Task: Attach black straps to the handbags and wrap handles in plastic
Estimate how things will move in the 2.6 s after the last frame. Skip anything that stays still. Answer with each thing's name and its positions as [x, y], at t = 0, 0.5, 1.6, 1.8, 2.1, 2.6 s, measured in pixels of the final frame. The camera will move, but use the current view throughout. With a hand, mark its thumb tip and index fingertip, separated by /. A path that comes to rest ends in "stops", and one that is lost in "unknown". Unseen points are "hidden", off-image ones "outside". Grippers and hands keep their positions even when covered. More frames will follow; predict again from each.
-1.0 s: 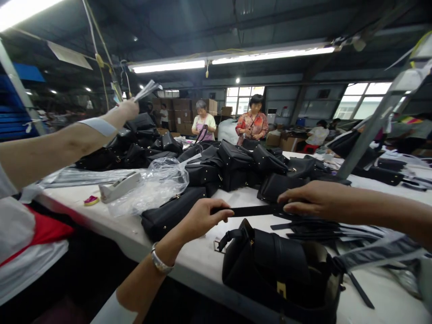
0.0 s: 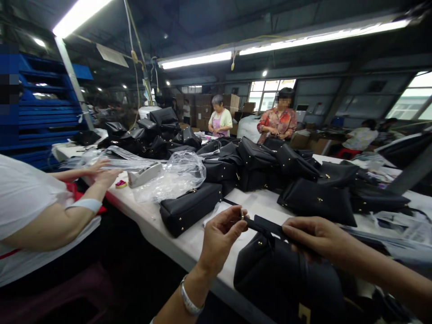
black handbag with gold clasp: [294, 283] [311, 285] [332, 291] [329, 290] [324, 291] [318, 294]
black strap with clear plastic sleeve: [371, 261] outside outside outside outside outside
left hand: [246, 222]/[242, 209] [308, 225]/[306, 212] [336, 243]/[345, 236] [330, 243]/[337, 229] [332, 243]/[337, 234] [337, 246]/[339, 235]
right hand: [279, 231]/[288, 246] [300, 208]/[287, 196] [354, 233]/[336, 223] [353, 230]/[335, 230] [372, 228]/[355, 223] [398, 235]/[389, 229]

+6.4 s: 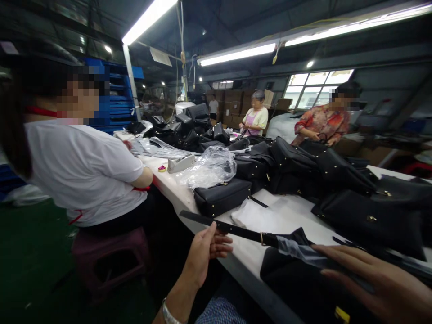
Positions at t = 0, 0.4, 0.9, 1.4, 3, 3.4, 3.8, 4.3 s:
black handbag with gold clasp: [324, 293] [346, 314] [363, 323] outside outside outside outside [366, 322]
black strap with clear plastic sleeve: [314, 257] [311, 261] [357, 273] outside outside outside [364, 257] [319, 186]
left hand: [220, 221]/[226, 234] [289, 259]/[282, 239] [278, 237]/[284, 233] outside outside outside [421, 287]/[410, 272] [363, 153]/[359, 143]
right hand: [327, 271]/[316, 250] [326, 271]/[309, 253] outside/[417, 303] outside outside outside outside [367, 308]/[365, 262]

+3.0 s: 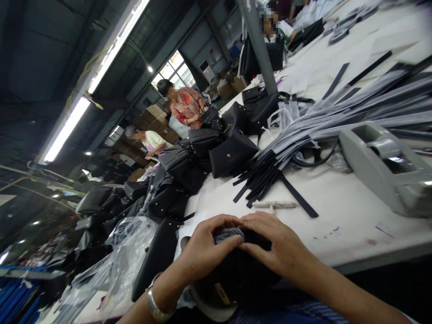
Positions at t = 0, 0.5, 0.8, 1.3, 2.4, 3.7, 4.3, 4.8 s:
black handbag with gold clasp: [229, 274] [226, 279] [233, 268] [222, 274] [227, 266] stops
black strap with clear plastic sleeve: [227, 236] [213, 246] [147, 284] outside [98, 235] [149, 251] [152, 262] [158, 260]
left hand: [240, 237]/[244, 227] [223, 249]/[230, 229] [179, 260]/[188, 241] [22, 278]/[26, 262] [122, 276]/[130, 279] [154, 247]/[159, 251] [188, 256]/[193, 249] [189, 255]/[199, 238]
right hand: [244, 243]/[237, 228] [239, 246]/[229, 237] [238, 246]/[231, 233] [168, 319]/[154, 282] [108, 234]/[137, 233] [231, 218]/[241, 217] [216, 250]/[226, 248] [236, 244]/[250, 249]

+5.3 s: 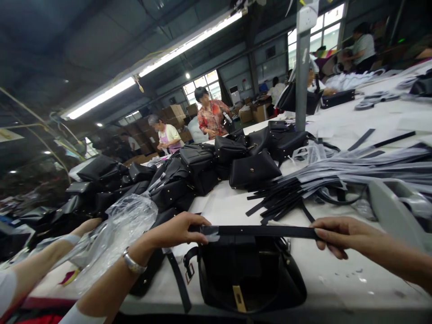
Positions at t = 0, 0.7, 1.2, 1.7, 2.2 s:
black strap with clear plastic sleeve: [192, 234] [194, 236] [205, 240] [206, 243] [210, 232]
left hand: [210, 243]/[213, 235] [211, 244]/[216, 228] [245, 246]/[242, 242] [233, 250]/[248, 244] [237, 235]/[244, 233]

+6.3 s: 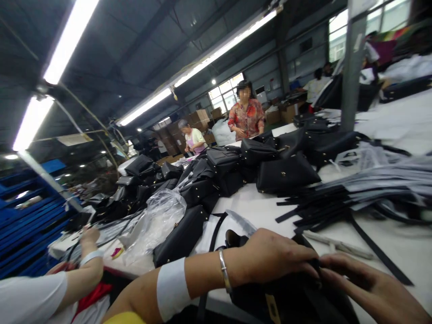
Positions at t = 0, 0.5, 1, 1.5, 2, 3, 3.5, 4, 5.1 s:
black handbag with gold clasp: [287, 293] [291, 293] [294, 297] [295, 290] [296, 290] [316, 288] [314, 288] [311, 288] [304, 291]
black strap with clear plastic sleeve: [243, 227] [248, 230] [256, 235] [253, 237] [253, 238] [277, 234] [275, 231] [272, 230] [264, 234]
left hand: [319, 280]/[313, 258] [314, 277]/[312, 263] [330, 289]/[324, 274] [311, 278]/[312, 261] [312, 278]/[310, 260] [324, 259]/[306, 271] [323, 265]/[302, 270] [312, 262]/[301, 264] [301, 266]/[296, 263]
right hand: [323, 269]/[319, 263] [318, 270]/[320, 276] [334, 278]/[335, 283] [380, 294]/[381, 301] [382, 295]/[382, 300] [321, 266]/[313, 264] [322, 267]/[313, 264] [318, 263]/[319, 267] [324, 258]/[319, 262]

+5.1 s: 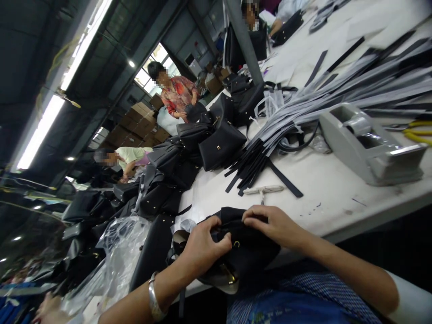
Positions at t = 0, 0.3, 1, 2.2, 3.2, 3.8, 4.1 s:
black handbag with gold clasp: [233, 254] [228, 253] [223, 260] [213, 257] [213, 252] [215, 247] [220, 253]
black strap with clear plastic sleeve: [196, 225] [187, 230] [182, 235] [183, 235] [189, 233] [188, 228] [181, 231]
T-shaped tool with taped handle: [263, 191] [261, 193] [263, 232] [258, 244] [265, 245] [256, 236] [260, 198]
left hand: [228, 235]/[226, 233] [228, 232]/[227, 232] [229, 234]/[228, 230] [229, 244]/[228, 246] [232, 250]/[231, 246] [230, 243]/[228, 241] [224, 235]/[225, 223]
right hand: [245, 216]/[244, 219] [258, 194]/[256, 192] [247, 239]/[245, 241] [237, 250]/[245, 257] [242, 244]/[249, 253] [238, 240]/[245, 246] [251, 203]/[251, 200]

